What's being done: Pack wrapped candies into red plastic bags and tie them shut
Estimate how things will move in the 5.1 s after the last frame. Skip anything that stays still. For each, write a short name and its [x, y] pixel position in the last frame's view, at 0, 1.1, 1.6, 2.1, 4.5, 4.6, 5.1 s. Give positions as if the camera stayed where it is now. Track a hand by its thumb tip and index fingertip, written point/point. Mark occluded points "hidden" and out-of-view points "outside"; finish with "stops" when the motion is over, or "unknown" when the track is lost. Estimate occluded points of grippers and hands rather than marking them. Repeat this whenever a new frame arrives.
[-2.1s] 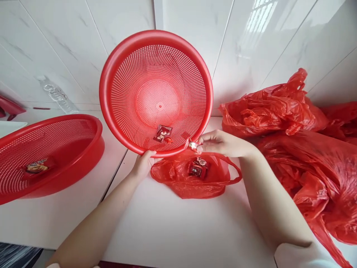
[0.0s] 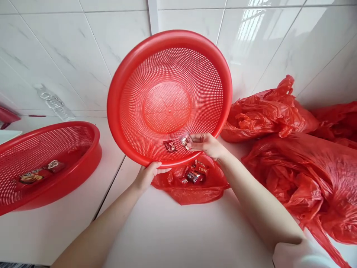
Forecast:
red plastic colander: [169, 101] [169, 107] [147, 107] [147, 108] outside outside [12, 174]
red plastic colander: [45, 166] [45, 166] [45, 166] [45, 166] hidden [165, 130] [164, 129]
dark red wrapped candy: [186, 141] [195, 179] [195, 179] [195, 179] hidden hidden hidden
dark red wrapped candy: [170, 146] [175, 154] [191, 141] [189, 169] hidden hidden hidden
left hand: [162, 160]/[166, 152] [165, 163]/[169, 156] [155, 155]/[155, 152] [153, 154]/[153, 154] unknown
right hand: [187, 146]/[184, 141] [177, 168]/[170, 152] [189, 149]/[186, 144] [196, 153]/[192, 153] [96, 217]/[106, 187] [85, 217]/[98, 187] [93, 192]/[87, 166]

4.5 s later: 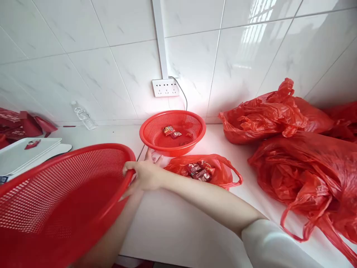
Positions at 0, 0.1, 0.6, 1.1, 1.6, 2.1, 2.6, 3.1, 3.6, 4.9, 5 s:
red plastic colander: [64, 201] [63, 201] [78, 161] stops
red plastic colander: hidden [172, 132] [181, 124] stops
red plastic bag: [202, 172] [202, 172] [202, 172] [195, 174] [200, 159] [194, 179] [182, 171] [191, 162] [193, 157] [202, 158] [201, 158]
right hand: [121, 198]/[127, 177] [113, 199]/[121, 178] [118, 181]/[114, 162] [239, 176]/[230, 160] [252, 91]/[259, 80] [200, 131]/[185, 126] [206, 171]/[206, 175] [201, 140]/[194, 128] [212, 122]/[211, 127] [198, 155]/[197, 137] [209, 156]/[202, 149]

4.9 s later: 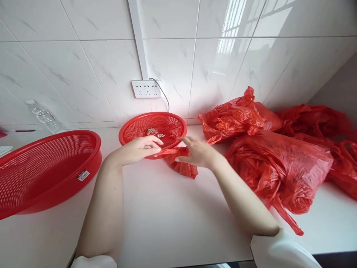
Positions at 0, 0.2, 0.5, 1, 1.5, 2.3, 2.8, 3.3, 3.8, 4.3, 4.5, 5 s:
red plastic bag: [181, 161] [182, 160] [289, 164] outside outside outside hidden hidden hidden hidden hidden hidden
red plastic bag: hidden hidden hidden [233, 116] [255, 73] [159, 138] [170, 155] [180, 167] [173, 183] [171, 181] [171, 180] [173, 189]
left hand: [161, 150]/[164, 147] [159, 147]/[162, 142] [161, 150]/[164, 147] [163, 154]/[165, 153] [167, 153]/[168, 153] [136, 116]/[141, 117] [151, 129]/[155, 128] [176, 167]/[180, 164] [162, 189]/[167, 184] [156, 196]/[167, 172] [157, 191]/[166, 172] [145, 149]/[152, 150]
right hand: [179, 158]/[178, 140] [189, 157]/[183, 152] [293, 138]/[295, 136] [305, 125]/[309, 129] [266, 88]/[260, 88] [206, 149]/[209, 151] [187, 167]/[190, 170] [191, 174]/[185, 169] [192, 175]/[193, 178] [195, 183]/[176, 163] [199, 181]/[179, 164] [180, 173]/[170, 167]

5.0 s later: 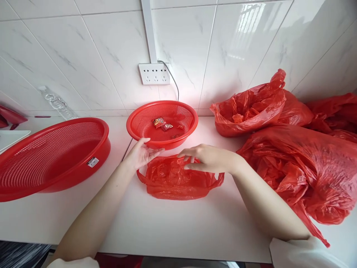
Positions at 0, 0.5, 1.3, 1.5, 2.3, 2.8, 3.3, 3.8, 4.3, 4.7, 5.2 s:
red plastic colander: [162, 124] [158, 114] [158, 114] [150, 114] [162, 112] [161, 115] [159, 116] [159, 116] [158, 117] [158, 117] [163, 116]
maroon candy packet with white label: [167, 127] [167, 127] [173, 151] [177, 149] [173, 178] stops
red, white and yellow snack packet: hidden [180, 135] [180, 135] [180, 135] [181, 140] [175, 143] [176, 137] [175, 140] [175, 146] [183, 178] [183, 178]
left hand: [151, 139]/[158, 140] [156, 159]/[157, 159] [159, 162]/[165, 156] [154, 158]/[160, 154] [159, 163]/[165, 158] [159, 163]/[165, 158] [157, 161]/[158, 161] [157, 161]/[157, 162] [155, 160]/[162, 157] [155, 160]/[159, 161] [157, 162]/[163, 157]
right hand: [188, 167]/[177, 160] [200, 140]/[195, 140] [175, 172]/[168, 155] [174, 155]/[171, 155] [191, 142]/[182, 137] [179, 144]/[176, 148] [178, 143]/[175, 141] [178, 138]/[174, 142] [178, 146]/[175, 150] [179, 174]/[173, 162] [182, 151]/[177, 151]

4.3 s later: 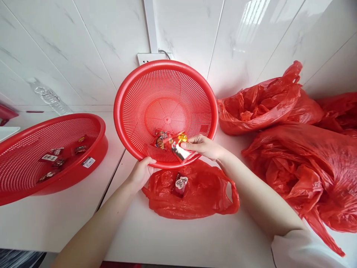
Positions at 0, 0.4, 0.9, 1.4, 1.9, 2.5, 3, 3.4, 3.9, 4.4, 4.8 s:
red plastic colander: [48, 157] [48, 157] [48, 157] [48, 157] [48, 157] [48, 157] [48, 157] [48, 157] [48, 157] [48, 157] [30, 160]
red plastic colander: [166, 115] [166, 114] [173, 113] [171, 114] [172, 115] [167, 116] [166, 114] [166, 113] [161, 114] [160, 106] [196, 49]
red, white and yellow snack packet: [180, 147] [190, 183] stops
small red wrapped candy: hidden [186, 142] [184, 145] [183, 143] [181, 187] [181, 187] [181, 187] [181, 187] hidden hidden hidden
red and gold snack packet: [162, 140] [162, 140] [162, 140] [162, 140] [162, 140] [178, 156] [183, 136] [186, 136] [180, 183] [177, 198] [177, 198]
left hand: [156, 161]/[164, 157] [157, 161]/[161, 162] [159, 163]/[165, 158] [158, 162]/[162, 161] [159, 163]/[165, 159] [157, 161]/[160, 161] [156, 161]/[160, 159] [156, 160]/[160, 159] [154, 158]/[157, 158] [149, 151]/[158, 156] [102, 148]/[91, 139]
right hand: [182, 146]/[178, 151] [184, 178]/[176, 163] [186, 151]/[180, 151] [185, 148]/[178, 138] [176, 162]/[170, 160] [179, 164]/[172, 155] [186, 136]/[182, 134] [184, 140]/[183, 133] [179, 170]/[178, 170] [190, 141]/[195, 131] [221, 118]/[233, 107]

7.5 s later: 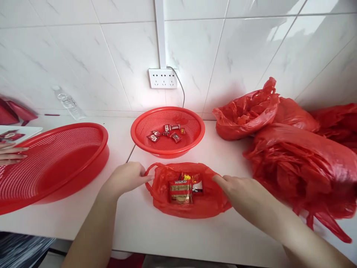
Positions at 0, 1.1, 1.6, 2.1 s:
red plastic bag: [189, 191] [194, 161] [187, 162] [190, 161]
left hand: [154, 176]/[139, 186] [201, 128]/[200, 145] [196, 129]/[202, 137] [180, 138]/[192, 140]
right hand: [235, 192]/[219, 190] [207, 130]/[196, 122] [215, 147]/[216, 138] [203, 128]/[192, 116]

